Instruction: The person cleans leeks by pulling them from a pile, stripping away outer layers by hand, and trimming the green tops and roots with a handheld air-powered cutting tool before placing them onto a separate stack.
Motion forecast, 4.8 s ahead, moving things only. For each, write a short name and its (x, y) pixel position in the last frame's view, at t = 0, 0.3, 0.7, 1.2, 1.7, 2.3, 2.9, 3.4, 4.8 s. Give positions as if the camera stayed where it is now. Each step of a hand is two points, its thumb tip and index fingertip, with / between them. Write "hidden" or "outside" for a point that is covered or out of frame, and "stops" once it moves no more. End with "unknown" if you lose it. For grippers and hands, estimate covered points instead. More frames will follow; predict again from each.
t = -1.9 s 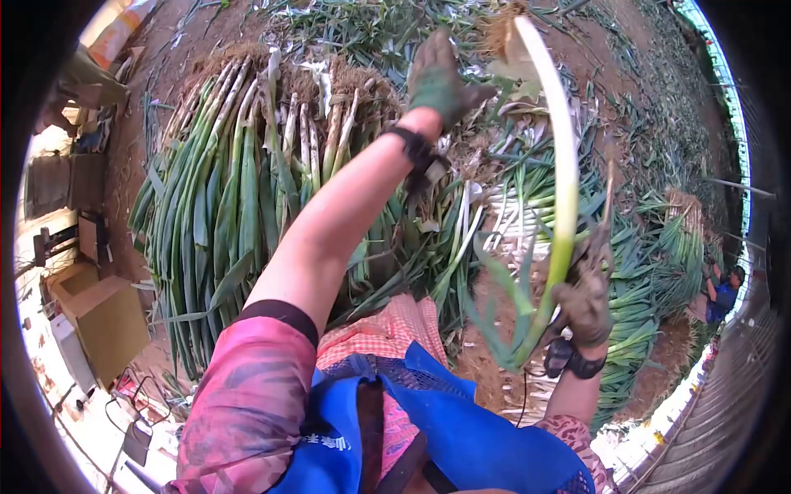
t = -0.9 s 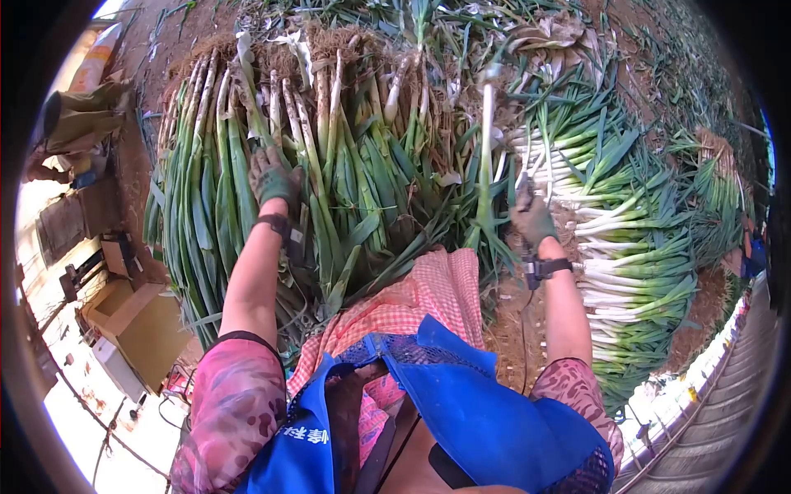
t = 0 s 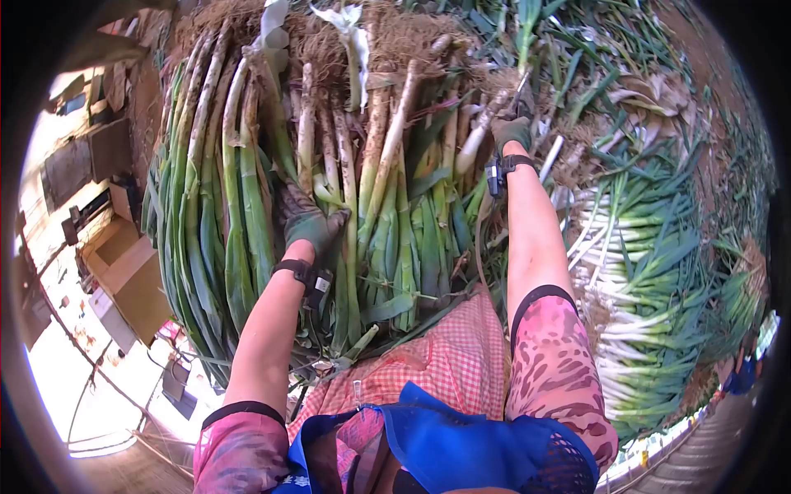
air-powered tool with metal nozzle: (519, 101) (552, 126) (468, 421) outside (325, 389) (397, 392) (362, 386) (352, 308) (574, 340)
leek: (526, 37) (512, 57) hidden outside outside (208, 491) (290, 486) outside (535, 425)
left hand: (343, 211)/(285, 176) (344, 211)/(286, 177) (425, 297)/(408, 229) unknown
right hand: (500, 113)/(519, 122) (531, 136)/(543, 141) (437, 421)/(459, 416) outside (306, 388)/(303, 384) (381, 405)/(395, 398) (354, 404)/(368, 403) (335, 321)/(345, 324) (561, 349)/(576, 346)

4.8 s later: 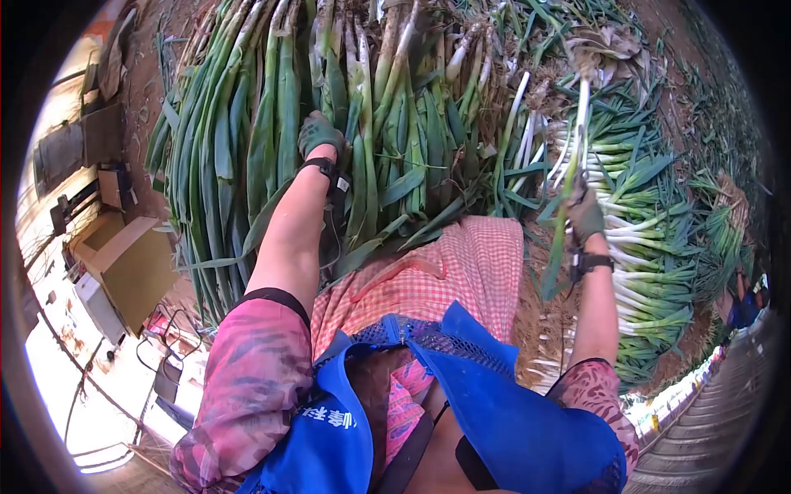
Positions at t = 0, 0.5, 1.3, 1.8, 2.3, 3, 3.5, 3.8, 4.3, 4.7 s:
air-powered tool with metal nozzle: (577, 188) (428, 175) (403, 176) (411, 149) (409, 169) (424, 128) (433, 147) (476, 97) (474, 78) (711, 174)
leek: (334, 105) (369, 124) (370, 116) (376, 146) (376, 160) (401, 179) (379, 135) (342, 140) (440, 122) (643, 146)
left hand: (338, 133)/(319, 119) (356, 142)/(353, 132) (364, 131)/(362, 136) (381, 171)/(376, 174) (377, 184)/(378, 196) (384, 196)/(388, 202) (381, 147)/(387, 155) (342, 155)/(363, 164) (403, 164)/(423, 163) (169, 172)/(175, 168)
right hand: (569, 196)/(581, 196) (418, 201)/(430, 197) (392, 210)/(404, 207) (397, 174)/(404, 174) (397, 191)/(404, 196) (410, 150)/(403, 152) (428, 175)/(432, 161) (454, 120)/(460, 122) (444, 98)/(448, 69) (732, 149)/(745, 147)

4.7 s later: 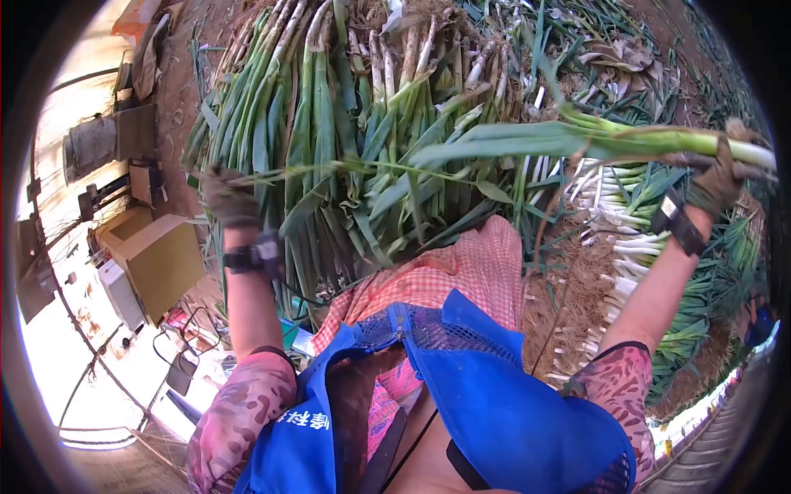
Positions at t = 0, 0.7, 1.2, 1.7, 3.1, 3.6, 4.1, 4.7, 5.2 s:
air-powered tool with metal nozzle: (704, 162) (580, 209) (545, 229) (541, 227) (553, 258) hidden hidden (524, 254) (435, 203)
leek: (637, 142) (535, 170) hidden hidden hidden hidden hidden hidden hidden
bunch of stripped leek leaves: (358, 170) (424, 112) (392, 106) (356, 146) hidden (491, 196) hidden hidden hidden
leek: hidden hidden hidden hidden hidden hidden (417, 121) (389, 103) (404, 155)
left hand: (212, 160)/(217, 158) (442, 155)/(432, 139) (382, 127)/(360, 113) (347, 157)/(353, 156) unknown
right hand: (721, 132)/(736, 129) (559, 214)/(573, 216) (529, 244)/(542, 240) (525, 241)/(542, 237) (533, 271)/(541, 264) (527, 272)/(534, 274) (538, 293)/(545, 296) (508, 271)/(524, 260) (425, 230)/(440, 225)

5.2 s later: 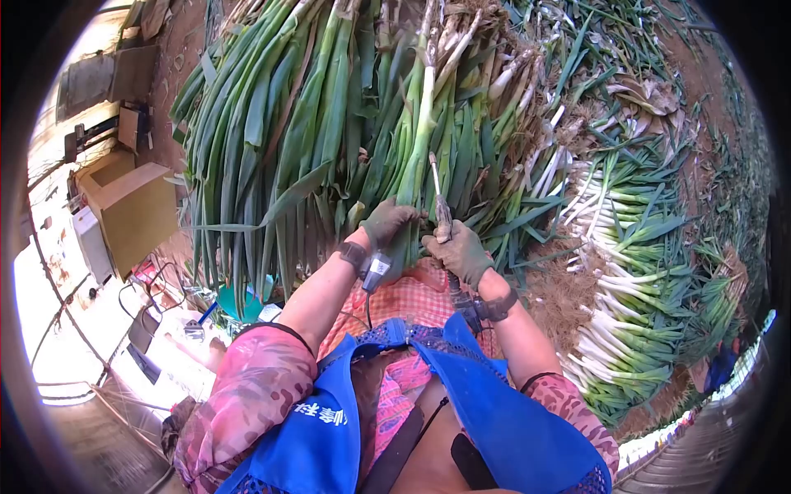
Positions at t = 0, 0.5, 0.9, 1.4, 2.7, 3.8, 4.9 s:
air-powered tool with metal nozzle: (441, 212) (437, 118) (440, 93) (611, 135) (438, 200) (438, 139) (488, 194)
leek: (419, 154) (417, 165) (417, 165) (567, 169) (527, 190) hidden hidden
leek: hidden hidden hidden (411, 111) (414, 169) (428, 187) (541, 174)
leek: hidden hidden hidden (435, 87) (435, 87) (435, 87) (447, 139)
left hand: (416, 214)/(422, 213) (417, 218)/(424, 211) (416, 223)/(422, 212) (411, 162)/(385, 136) (420, 230)/(407, 213) (435, 264)/(436, 249) (418, 155)/(414, 154)
right hand: (426, 240)/(442, 236) (420, 142)/(431, 147) (423, 119)/(431, 123) (592, 132)/(583, 132) (432, 218)/(444, 222) (422, 159)/(433, 155) (471, 217)/(480, 217)

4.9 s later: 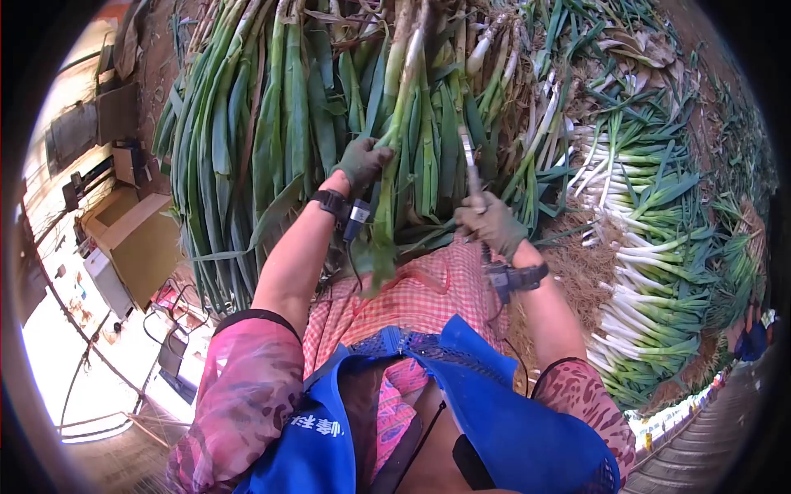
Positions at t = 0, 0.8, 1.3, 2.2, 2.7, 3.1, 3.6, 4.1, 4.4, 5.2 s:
air-powered tool with metal nozzle: (473, 182) (409, 212) (427, 146) (431, 140) (695, 165) (554, 187) (424, 211) (395, 141) (376, 74) (526, 115)
leek: (394, 136) (372, 158) (377, 152) (411, 199) (677, 173) (556, 136) hidden hidden hidden hidden
leek: (392, 86) (392, 86) (392, 86) (392, 86) (392, 86) (388, 100) (393, 136) (382, 141) (387, 155) (502, 130)
left hand: (393, 150)/(391, 149) (385, 154)/(389, 158) (405, 181)/(402, 178) (440, 240)/(431, 236) (395, 148)/(379, 124) (417, 133)/(397, 118) (399, 164)/(396, 160) (393, 172)/(390, 172) (397, 182)/(394, 183) (452, 170)/(450, 153)
right hand: (457, 211)/(469, 208) (408, 235)/(419, 236) (418, 165)/(432, 168) (418, 169)/(434, 156) (668, 166)/(678, 163) (533, 201)/(548, 198) (421, 233)/(432, 229) (391, 159)/(404, 163) (375, 93)/(385, 95) (500, 130)/(508, 119)

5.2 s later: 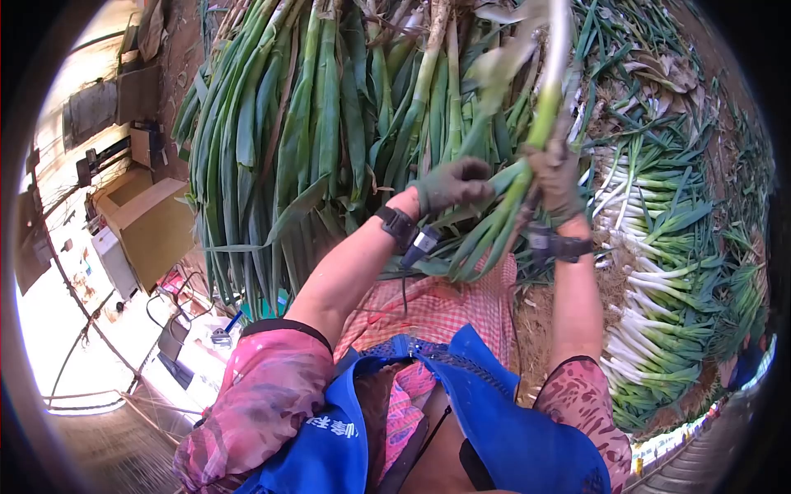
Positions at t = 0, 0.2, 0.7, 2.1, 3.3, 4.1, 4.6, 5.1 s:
air-powered tool with metal nozzle: (559, 136) (701, 176) (593, 205) (445, 137) (675, 205) (448, 208) (431, 131) (435, 154)
leek: (534, 148) (666, 172) (572, 203) (550, 184) (550, 184) hidden hidden hidden
leek: (420, 99) (420, 102) (424, 116) (421, 141) (662, 200) (567, 171) stops
leek: hidden (455, 116) (455, 116) (455, 116) (437, 95) (423, 141) (420, 149) (417, 163)
left hand: (482, 184)/(479, 166) (422, 114)/(406, 97) (430, 130)/(414, 119) (410, 157)/(414, 164) (444, 131)/(420, 116) (425, 179)/(426, 176) (428, 197)/(419, 190) (428, 214)/(416, 207)
right hand: (533, 148)/(540, 138) (680, 158)/(683, 150) (577, 218)/(588, 221) (434, 160)/(451, 163) (654, 205)/(670, 195) (438, 237)/(457, 232) (425, 149)/(434, 153) (429, 172)/(444, 178)

